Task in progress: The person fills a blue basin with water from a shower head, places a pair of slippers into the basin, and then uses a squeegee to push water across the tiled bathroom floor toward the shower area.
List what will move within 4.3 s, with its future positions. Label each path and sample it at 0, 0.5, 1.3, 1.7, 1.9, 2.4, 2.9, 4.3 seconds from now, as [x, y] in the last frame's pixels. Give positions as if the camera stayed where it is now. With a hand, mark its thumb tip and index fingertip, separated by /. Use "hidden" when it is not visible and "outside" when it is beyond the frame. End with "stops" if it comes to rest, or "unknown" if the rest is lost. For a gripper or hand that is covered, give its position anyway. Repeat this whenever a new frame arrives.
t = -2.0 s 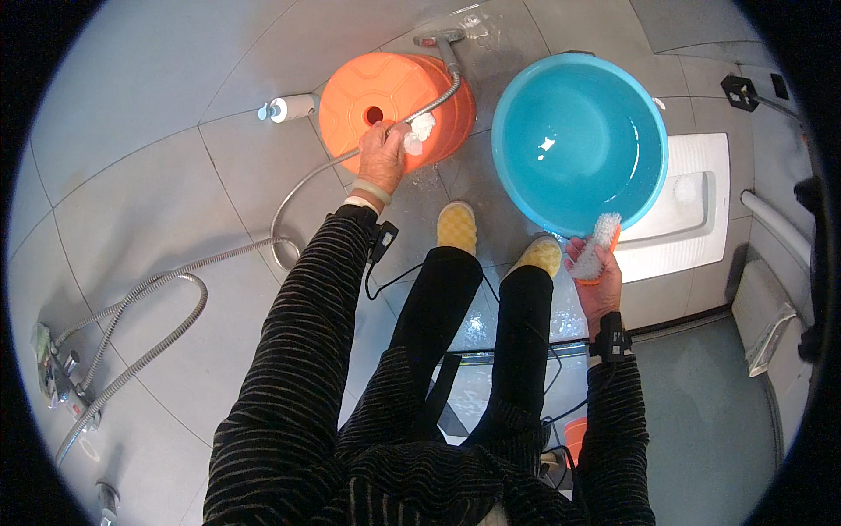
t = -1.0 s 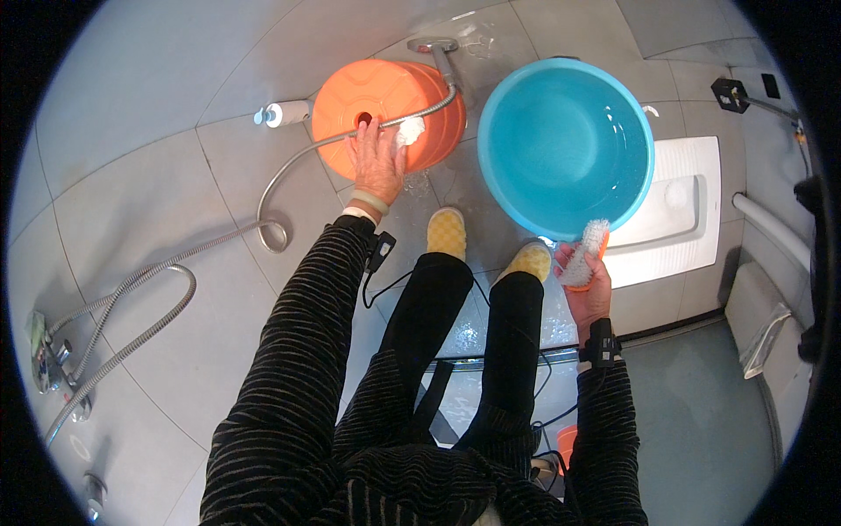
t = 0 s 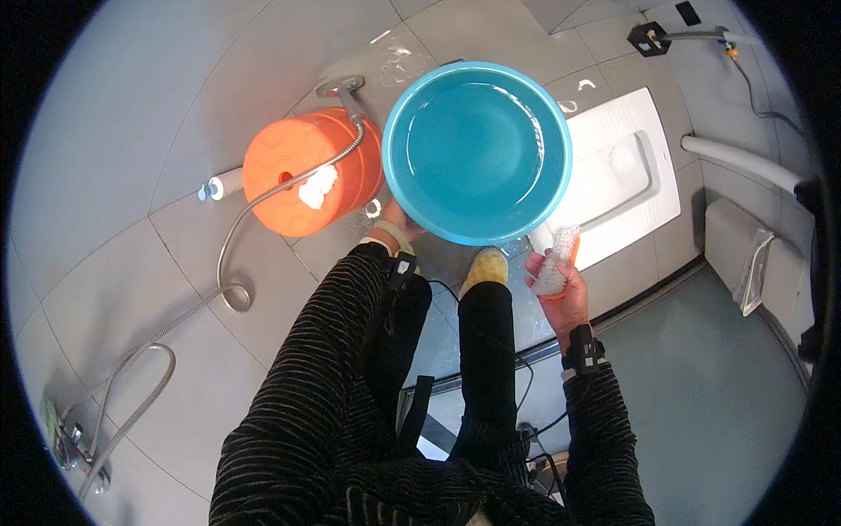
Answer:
blue plastic bucket: [476, 154] [479, 154] [503, 173] [501, 175] [514, 194] [560, 315] [545, 393] [597, 379]
orange scrub brush with white bristles: [557, 262] [576, 301] [582, 435] [510, 488] [483, 498] [472, 496] [466, 498] [465, 506]
left hand: [407, 173]/[428, 179] [389, 205]/[395, 210] [424, 111]/[421, 143] [477, 128]/[463, 130] [511, 147]/[481, 156] [572, 291]/[549, 292] [556, 380]/[543, 382] [593, 386]/[603, 375]
right hand: [561, 261]/[546, 250] [581, 302]/[566, 287] [584, 448]/[580, 417] [514, 493]/[516, 472] [490, 504]/[494, 485] [474, 502]/[481, 486] [464, 504]/[470, 492] [464, 512]/[470, 501]

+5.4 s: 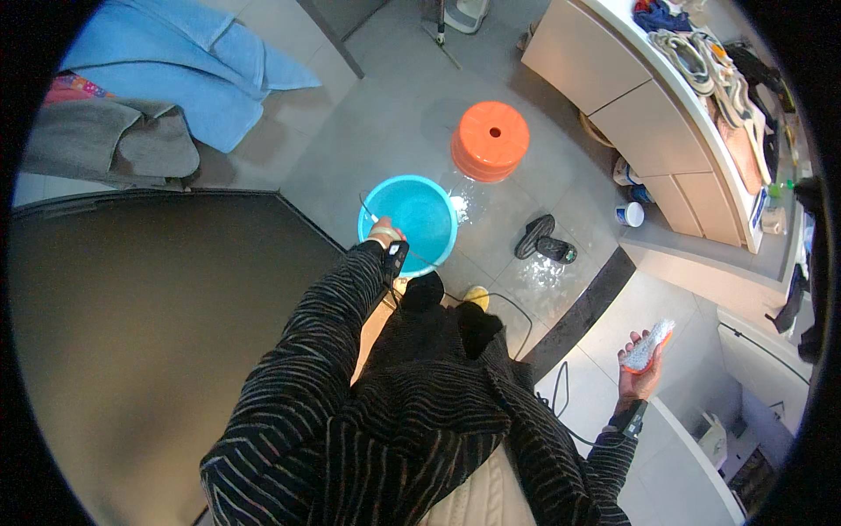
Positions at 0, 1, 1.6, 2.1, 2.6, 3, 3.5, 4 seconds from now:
blue plastic bucket: [409, 224] [374, 182] stops
orange scrub brush with white bristles: [648, 346] [599, 311] [586, 316] [588, 338] [578, 365] [573, 369] [568, 372] [565, 378]
black slipper with green cartoon face: [534, 235] [534, 235] [534, 235] [534, 235] [538, 231] [542, 237] [566, 228] [557, 228]
left hand: [384, 218]/[389, 227] [348, 178]/[349, 183] [337, 223]/[330, 220] [493, 253]/[487, 247] [531, 243]/[516, 232] [535, 244]/[530, 233] [557, 240]/[565, 239] [571, 252]/[557, 236]
right hand: [661, 346]/[647, 331] [604, 295]/[590, 292] [590, 301]/[581, 296] [597, 322]/[586, 318] [592, 348]/[580, 345] [590, 351]/[578, 348] [588, 355]/[575, 351] [586, 360]/[574, 355]

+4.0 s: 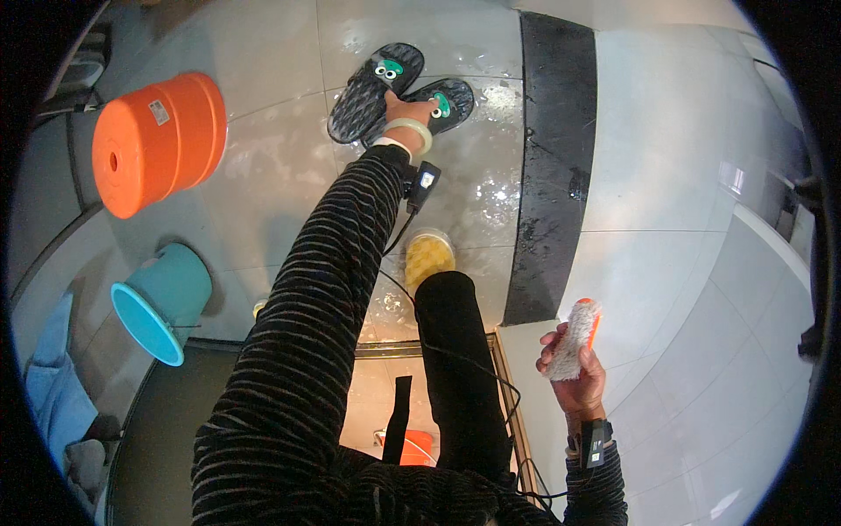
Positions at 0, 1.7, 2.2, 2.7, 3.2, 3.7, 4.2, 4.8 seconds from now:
orange scrub brush with white bristles: [576, 339] [527, 397] [260, 386] [139, 335] [131, 306] stops
black slipper with green cartoon face: [374, 92] [118, 267] [132, 250] stops
black slipper with green cartoon face: [438, 107] [157, 263] [183, 253] stops
left hand: [435, 101]/[397, 95] [141, 314]/[140, 304] [202, 434]/[198, 421] [199, 454]/[198, 438] [173, 436]/[174, 416] [67, 419]/[56, 395] [62, 389]/[62, 360] [36, 319]/[40, 299]
right hand: [588, 348]/[562, 326] [488, 523]/[457, 467] unknown

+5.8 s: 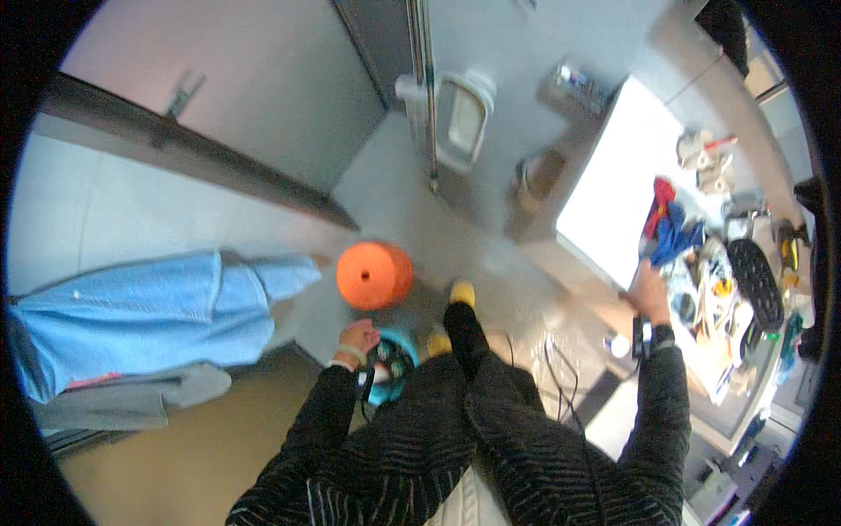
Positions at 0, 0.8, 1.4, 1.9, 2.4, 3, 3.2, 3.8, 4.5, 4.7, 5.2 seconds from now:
long metal-handled floor squeegee: [427, 85] [427, 85] [418, 57] [438, 42] [475, 88] [587, 268] [629, 311] [594, 405] [569, 422] [569, 425] [546, 464]
left hand: [366, 321]/[367, 321] [425, 52]/[411, 43] [414, 64]/[417, 55] [445, 42]/[438, 50] [486, 90]/[470, 102] [587, 265]/[564, 270] [629, 337]/[610, 336] [589, 417]/[592, 415] [561, 397]/[561, 389] [569, 385]/[568, 374] [554, 426]/[552, 417]
right hand: [626, 290]/[643, 271] [617, 302]/[636, 286] [617, 316]/[639, 300] [621, 316]/[639, 296] [628, 299]/[641, 282] [543, 350]/[538, 354] [570, 351]/[555, 349] [612, 421]/[608, 402] [613, 481]/[590, 479] [613, 501]/[590, 496] outside

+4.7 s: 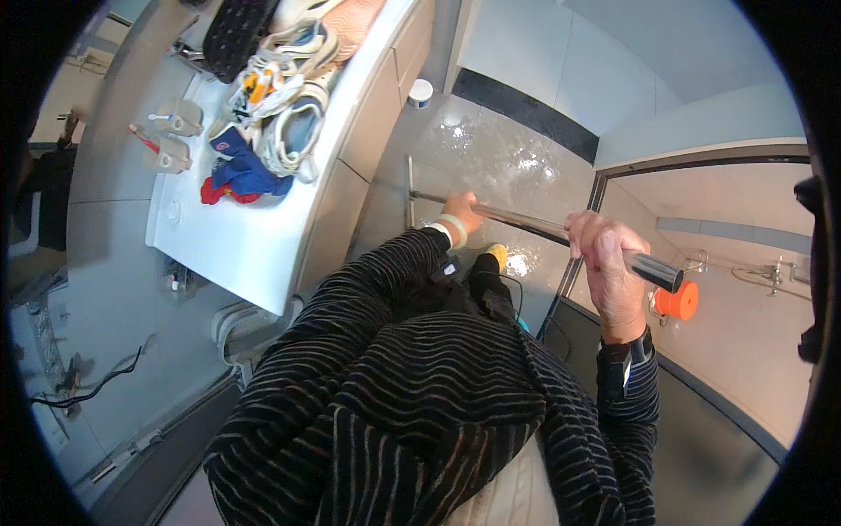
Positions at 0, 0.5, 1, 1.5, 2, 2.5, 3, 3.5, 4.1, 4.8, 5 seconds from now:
long metal-handled floor squeegee: [522, 222] [596, 205] [678, 258] [670, 236] [617, 195] [687, 271] [659, 248] [635, 231] [670, 279] [641, 228] [647, 238]
left hand: [483, 206]/[472, 208] [544, 197]/[533, 200] [642, 259]/[640, 256] [624, 227]/[616, 228] [562, 179]/[557, 178] [649, 256]/[646, 252] [605, 223]/[603, 219] [578, 208]/[577, 206] [626, 259]/[624, 256] [589, 209]/[584, 208] [598, 218]/[596, 215]
right hand: [604, 233]/[592, 261] [686, 214]/[677, 232] [751, 285]/[740, 299] [751, 284]/[740, 300] [694, 226]/[685, 236] [743, 313]/[732, 319] [732, 302]/[719, 313] [708, 279]/[699, 286] [727, 334]/[714, 347] [714, 278]/[703, 287] [713, 296]/[703, 303]

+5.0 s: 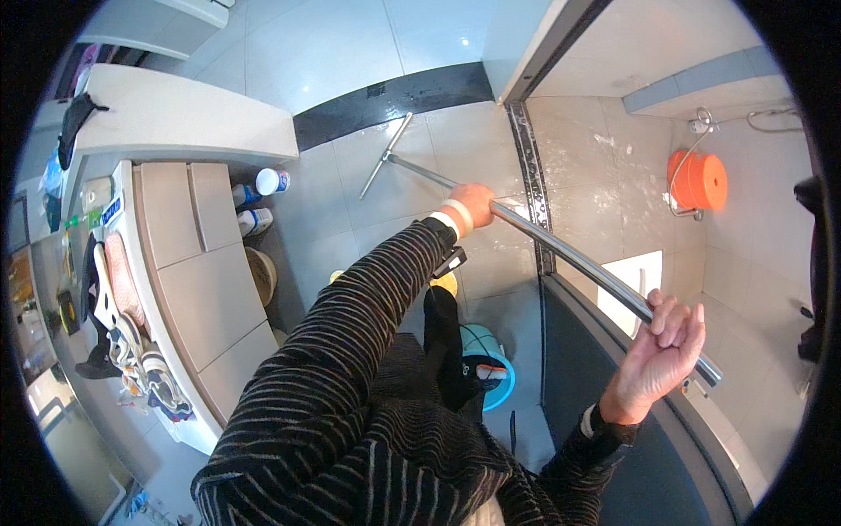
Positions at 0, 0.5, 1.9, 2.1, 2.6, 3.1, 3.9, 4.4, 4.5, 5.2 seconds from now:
long metal-handled floor squeegee: [541, 235] [650, 292] [490, 308] [432, 355] [300, 426] [268, 456] [301, 454] [329, 415] [353, 373] [390, 276]
left hand: [491, 213]/[489, 208] [606, 235]/[600, 231] [433, 142]/[432, 147] [435, 159]/[433, 164] [393, 247]/[391, 248] [379, 348]/[379, 345] [326, 438]/[310, 422] [331, 388]/[338, 384] [332, 384]/[342, 382] [360, 189]/[370, 212]
right hand: [707, 312]/[678, 346] [752, 426]/[718, 449] [371, 418]/[374, 416] [307, 459]/[325, 456] [218, 489]/[227, 492] [213, 499]/[218, 502] [295, 417]/[304, 417] [352, 374]/[352, 361] [368, 364]/[369, 351] [419, 223]/[419, 223]

